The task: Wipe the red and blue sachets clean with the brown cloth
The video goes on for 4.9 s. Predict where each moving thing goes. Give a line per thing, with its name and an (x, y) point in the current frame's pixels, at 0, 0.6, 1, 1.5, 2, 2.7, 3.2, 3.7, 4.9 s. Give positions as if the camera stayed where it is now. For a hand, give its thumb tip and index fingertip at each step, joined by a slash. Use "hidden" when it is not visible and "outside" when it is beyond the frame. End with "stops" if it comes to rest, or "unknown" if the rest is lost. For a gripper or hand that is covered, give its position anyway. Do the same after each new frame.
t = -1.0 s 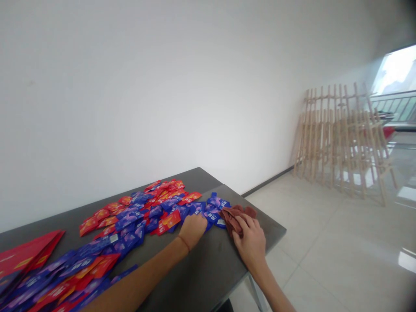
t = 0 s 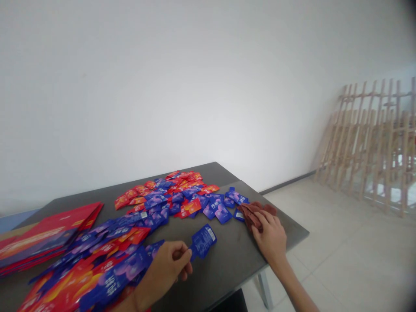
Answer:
brown cloth: (257, 213) (257, 213) (257, 213) (257, 215) (199, 248) (206, 234) (205, 232) (197, 248) (216, 226)
blue sachet: (203, 240) (205, 252) (209, 252) (208, 253) (203, 274) (204, 261) (204, 258) hidden (207, 254)
left hand: (197, 250)/(190, 265) (193, 288)/(192, 289) (202, 302)/(210, 288) outside/(209, 290) stops
right hand: (256, 223)/(254, 214) (257, 223)/(256, 214) (257, 224)/(257, 215) (259, 221)/(259, 214) (209, 266)/(200, 254) (214, 248)/(205, 241) (215, 243)/(205, 234) (205, 268)/(198, 258) (225, 232)/(220, 223)

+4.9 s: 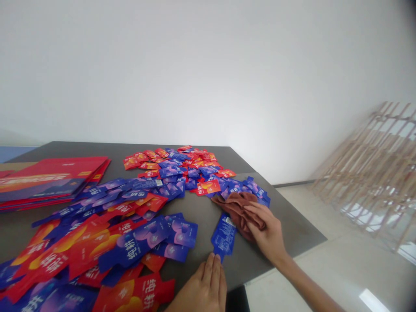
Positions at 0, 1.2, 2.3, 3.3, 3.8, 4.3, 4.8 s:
brown cloth: (239, 211) (258, 209) (257, 209) (220, 238) (233, 215) (219, 242) (222, 228)
blue sachet: (224, 235) (224, 234) (228, 242) (226, 245) (226, 246) (224, 252) (222, 257)
left hand: (225, 289)/(223, 269) (217, 286)/(235, 253) (229, 291)/(230, 273) (221, 293)/(224, 275) (219, 289)/(222, 273) (218, 291)/(221, 280) (220, 289)/(222, 274)
right hand: (249, 219)/(244, 209) (262, 218)/(260, 210) (261, 220)/(258, 210) (232, 259)/(221, 247) (240, 228)/(232, 220) (237, 265)/(221, 250) (234, 250)/(224, 237)

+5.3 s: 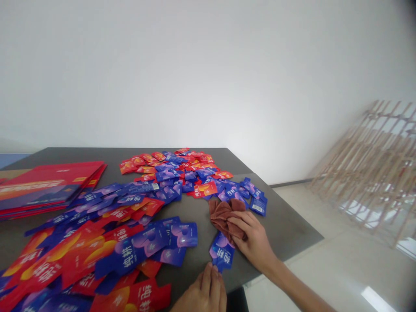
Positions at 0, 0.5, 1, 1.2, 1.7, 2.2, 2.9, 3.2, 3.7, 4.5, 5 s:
brown cloth: (227, 217) (260, 203) (255, 208) stops
blue sachet: (223, 250) (224, 244) (224, 245) (224, 244) (225, 242) (226, 243) (229, 247) (197, 214) (138, 205) (129, 221) (142, 223)
left hand: (216, 291)/(220, 277) (217, 293)/(220, 278) (219, 294)/(220, 278) (220, 296)/(219, 279) (230, 302)/(232, 265) (227, 299)/(239, 271) (226, 282)/(228, 276) (199, 243)/(200, 246) (148, 184)/(143, 199) (131, 210)/(117, 224) (132, 227)/(131, 233)
right hand: (233, 230)/(227, 221) (268, 209)/(267, 201) (262, 213)/(261, 207) (260, 213)/(259, 207) (259, 213)/(258, 207) (259, 213)/(257, 207) (257, 215)/(256, 208) stops

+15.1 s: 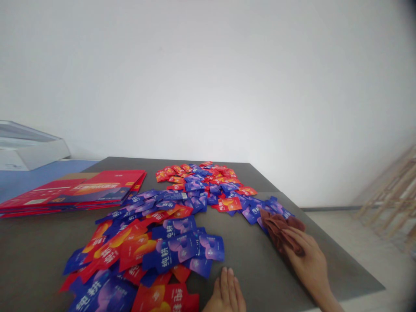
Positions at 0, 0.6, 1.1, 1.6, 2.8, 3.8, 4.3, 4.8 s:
left hand: (231, 292)/(234, 280) (231, 292)/(234, 279) (233, 291)/(234, 281) (231, 291)/(234, 280) (233, 288)/(234, 281) (231, 289)/(233, 281) (230, 288)/(233, 281) (229, 221)/(233, 221)

